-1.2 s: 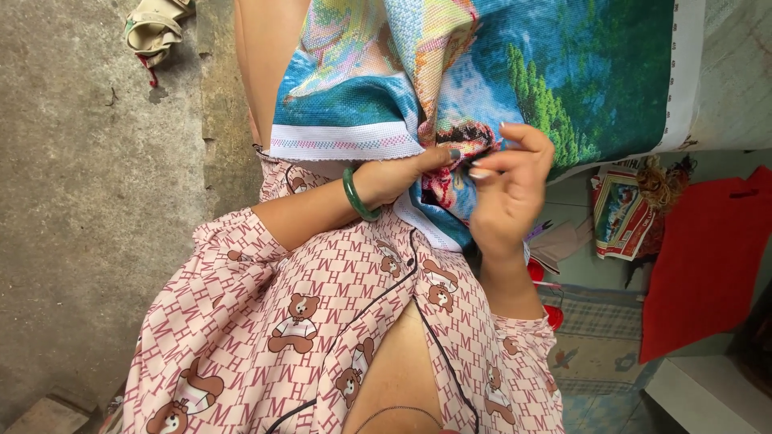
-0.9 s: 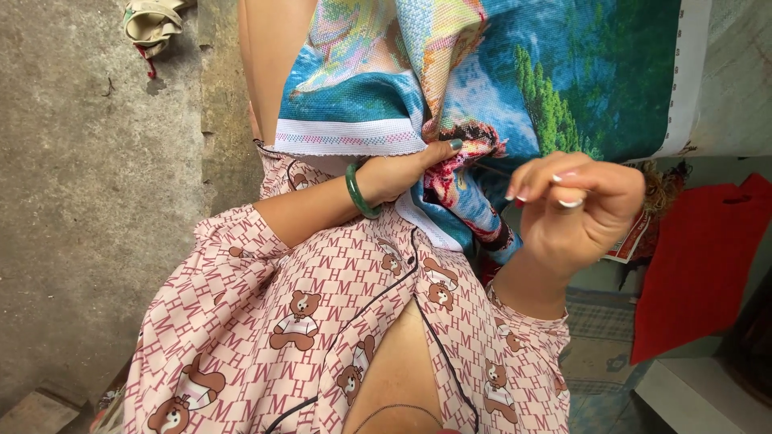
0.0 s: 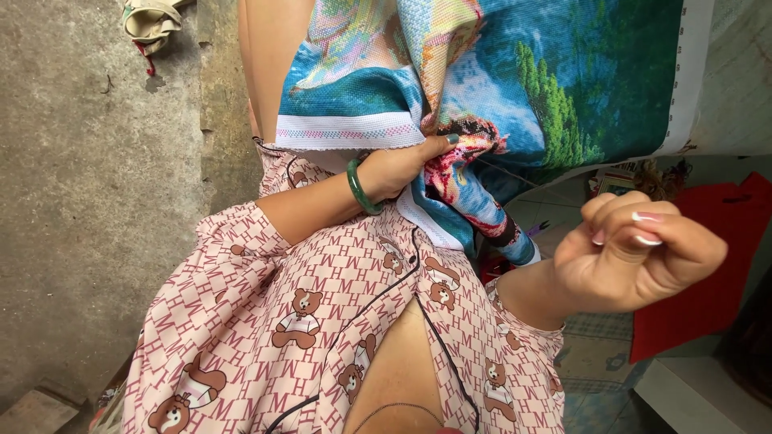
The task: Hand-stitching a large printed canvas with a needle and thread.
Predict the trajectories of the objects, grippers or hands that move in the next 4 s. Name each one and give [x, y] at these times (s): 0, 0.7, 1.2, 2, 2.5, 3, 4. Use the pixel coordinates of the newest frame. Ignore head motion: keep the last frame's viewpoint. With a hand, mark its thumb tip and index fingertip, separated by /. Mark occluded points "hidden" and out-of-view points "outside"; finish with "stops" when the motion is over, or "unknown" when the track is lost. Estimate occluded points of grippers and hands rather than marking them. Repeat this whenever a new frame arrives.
sewing needle with dark thread: [598, 234] [473, 163] [471, 164] [476, 165] [476, 165] [483, 157] [538, 241]
left hand: [452, 139]/[460, 146] [468, 136]/[469, 154] [492, 137]/[484, 145] [487, 148]/[483, 151] [489, 147]/[490, 145] [481, 155]/[481, 155] [450, 133]/[464, 140]
right hand: [639, 220]/[649, 229] [480, 175]/[478, 164] [480, 174]/[478, 160] [482, 157]/[483, 163] [483, 155]/[482, 162] [486, 161]/[507, 146] [576, 236]/[570, 244]

